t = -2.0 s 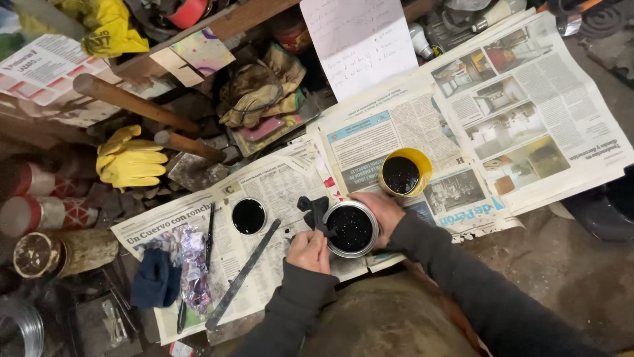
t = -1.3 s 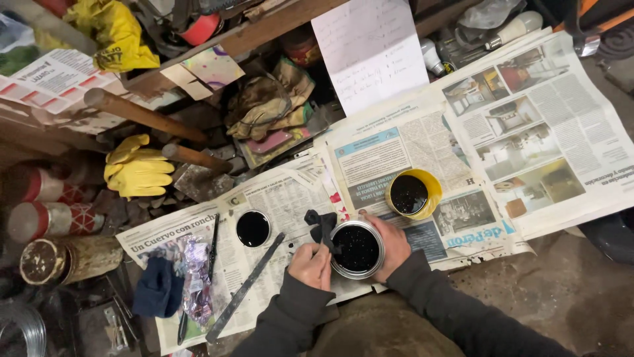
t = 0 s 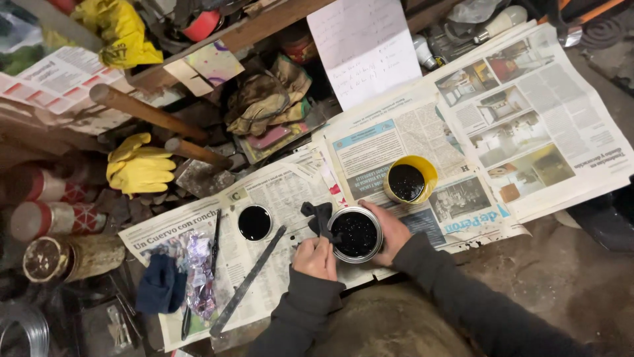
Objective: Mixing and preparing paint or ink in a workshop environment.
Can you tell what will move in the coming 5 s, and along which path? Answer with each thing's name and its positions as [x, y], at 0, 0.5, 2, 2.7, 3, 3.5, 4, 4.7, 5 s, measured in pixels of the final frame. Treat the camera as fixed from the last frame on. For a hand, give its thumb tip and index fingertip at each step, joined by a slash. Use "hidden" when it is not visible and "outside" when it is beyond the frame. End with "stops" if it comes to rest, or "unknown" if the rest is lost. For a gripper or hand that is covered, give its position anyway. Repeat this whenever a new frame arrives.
black rag: [318, 217] [322, 216] [319, 213] [327, 203] [327, 205] [315, 211] [322, 210] stops
left hand: [330, 247]/[328, 237] [331, 247]/[330, 235] [330, 243]/[328, 233] [324, 232]/[332, 218] [327, 229]/[330, 219] [325, 234]/[324, 233] [325, 235]/[326, 225] stops
right hand: [363, 252]/[363, 202] [361, 253]/[365, 203] [359, 248]/[362, 200] [363, 249]/[363, 200] [364, 242]/[363, 195] [355, 242]/[363, 196] [359, 247]/[365, 201] stops

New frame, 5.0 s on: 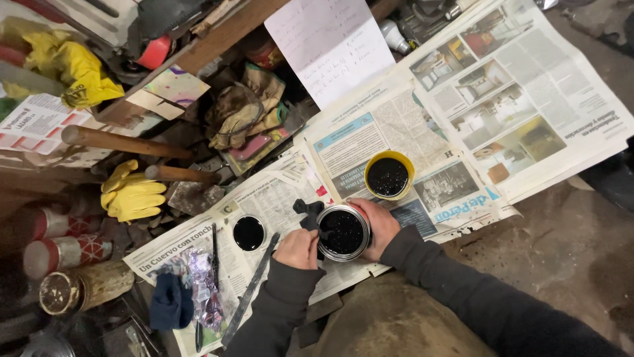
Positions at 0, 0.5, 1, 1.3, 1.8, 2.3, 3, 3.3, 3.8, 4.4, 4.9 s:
black rag: [309, 213] [311, 207] [314, 206] [318, 199] [283, 214] [279, 272] [261, 302] [267, 294] [266, 330] [271, 320] [274, 292]
left hand: [315, 239]/[314, 233] [315, 233]/[318, 223] [317, 224]/[317, 221] [309, 212]/[308, 204] [264, 228]/[261, 222] [259, 296]/[255, 288] [265, 300]/[264, 294] [268, 306]/[266, 289] [258, 333]/[249, 318] [263, 328]/[261, 303] [248, 291]/[255, 276]
right hand: [351, 248]/[353, 199] [350, 247]/[353, 197] [351, 244]/[354, 198] [353, 248]/[352, 200] [364, 254]/[369, 199] [304, 301]/[294, 283] [261, 344]/[254, 326] [275, 338]/[248, 334] [278, 326]/[269, 313] [276, 318]/[270, 302] [302, 297]/[298, 283]

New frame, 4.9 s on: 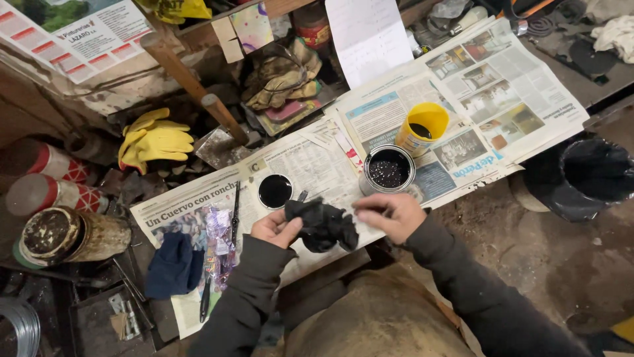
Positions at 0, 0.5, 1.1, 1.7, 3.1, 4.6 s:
left hand: [298, 222]/[303, 211] [289, 220]/[297, 212] [291, 220]/[297, 218] [290, 216]/[286, 222] [321, 237]/[324, 236] [327, 238]/[324, 244]
right hand: [364, 212]/[357, 203] [347, 237]/[348, 226] [344, 252]/[346, 210] [368, 226]/[364, 227] [342, 248]/[334, 236] [344, 244]/[334, 234]

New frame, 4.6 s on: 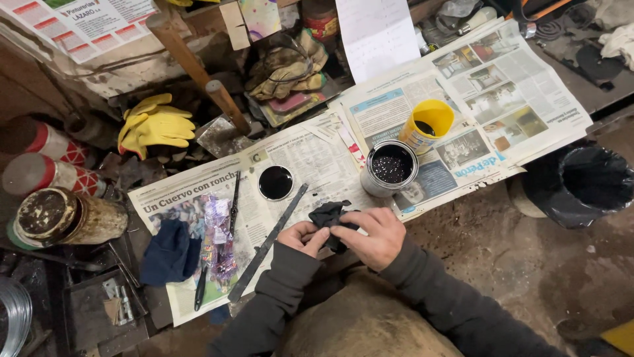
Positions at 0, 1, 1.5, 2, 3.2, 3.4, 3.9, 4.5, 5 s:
black rag: [331, 222] [324, 229] [328, 224] [328, 218] [333, 222] [329, 219] [328, 217] [337, 224] [364, 203]
left hand: [326, 231]/[323, 238] [335, 236]/[323, 215] [329, 231]/[324, 219] [334, 232]/[332, 225] [327, 230]/[326, 221] [337, 232]/[331, 227] [342, 234]/[335, 214] [340, 220]/[342, 216] [361, 185]/[357, 184]
right hand: [345, 237]/[336, 226] [343, 231]/[342, 224] [344, 233]/[344, 226] [344, 228]/[345, 223] [349, 228]/[351, 223] [347, 226]/[350, 225] [351, 228]/[344, 216] [367, 223]/[367, 212] [390, 202]/[397, 154]

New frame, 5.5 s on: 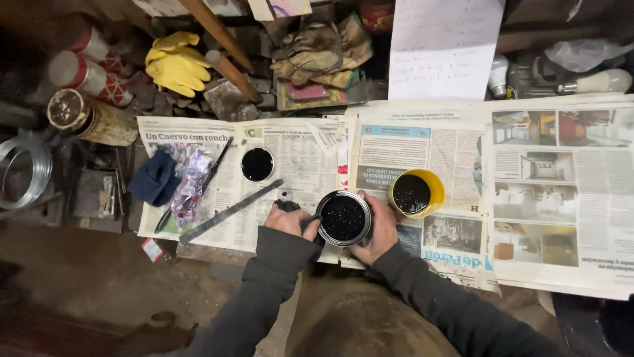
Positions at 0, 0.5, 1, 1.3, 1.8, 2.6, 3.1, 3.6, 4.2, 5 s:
black rag: [294, 212] [291, 205] [295, 202] [296, 202] [294, 204] [293, 201] [293, 204] [292, 202] [290, 205] [311, 244]
left hand: [317, 222]/[309, 220] [323, 218]/[311, 221] [319, 215]/[317, 214] [319, 215]/[315, 214] [319, 225]/[319, 221] [319, 217]/[318, 205] [320, 218]/[319, 214] [319, 226]/[322, 216] [312, 229]/[315, 222] [320, 215]/[313, 211]

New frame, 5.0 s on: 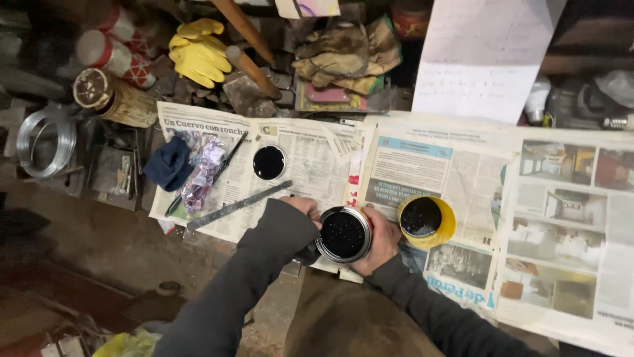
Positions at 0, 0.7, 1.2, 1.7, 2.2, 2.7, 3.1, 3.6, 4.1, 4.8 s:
black rag: [307, 254] [306, 244] [312, 248] [310, 246] [308, 243] [305, 240] [306, 236] [306, 230] [312, 214] [321, 191]
left hand: [320, 227]/[314, 221] [317, 217]/[299, 213] [323, 217]/[314, 219] [329, 214]/[320, 214] [338, 213]/[334, 210] [322, 219]/[320, 215] [337, 215]/[331, 212] [339, 217]/[332, 209] [353, 219]/[342, 209] [328, 218]/[323, 213]

